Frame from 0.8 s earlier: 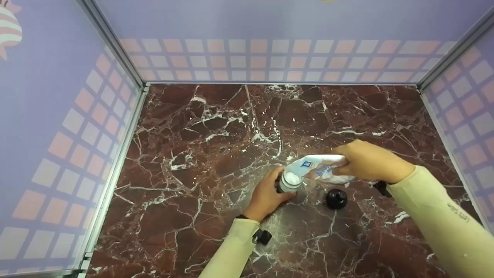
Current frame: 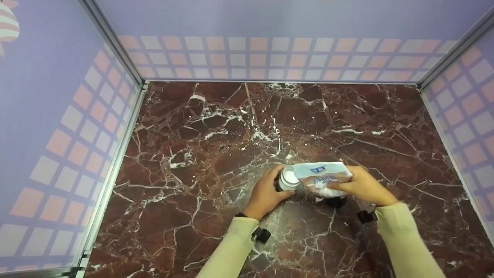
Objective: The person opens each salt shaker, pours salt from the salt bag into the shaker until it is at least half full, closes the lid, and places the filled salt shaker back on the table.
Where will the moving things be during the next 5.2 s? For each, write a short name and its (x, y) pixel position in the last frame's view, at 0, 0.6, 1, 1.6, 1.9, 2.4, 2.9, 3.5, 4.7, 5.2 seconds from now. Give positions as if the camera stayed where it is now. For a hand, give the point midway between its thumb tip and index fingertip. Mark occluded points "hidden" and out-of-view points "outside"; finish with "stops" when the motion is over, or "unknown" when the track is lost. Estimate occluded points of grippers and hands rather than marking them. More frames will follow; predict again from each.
white and pink salt bag: (320, 179) (331, 179) (328, 194) (327, 215) (340, 215) (373, 181) (361, 152) (364, 146) (356, 142) (356, 142)
left hand: (286, 176) (286, 176) (287, 174) (309, 198) (321, 199) (314, 189) (285, 186) (278, 183) (281, 178) (288, 175)
right hand: (323, 177) (323, 179) (320, 191) (316, 208) (337, 207) (372, 168) (367, 139) (376, 131) (375, 139) (335, 189)

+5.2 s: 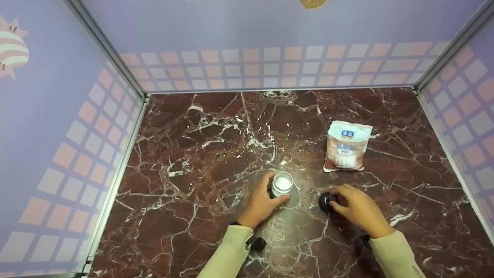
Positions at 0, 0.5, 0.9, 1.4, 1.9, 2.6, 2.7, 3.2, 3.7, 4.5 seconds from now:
black salt shaker lid: (327, 202) (285, 181) stops
right hand: (327, 194) (288, 172) (280, 172) (281, 174) (280, 175) (280, 178) (280, 177) (285, 174) (282, 175) (277, 176)

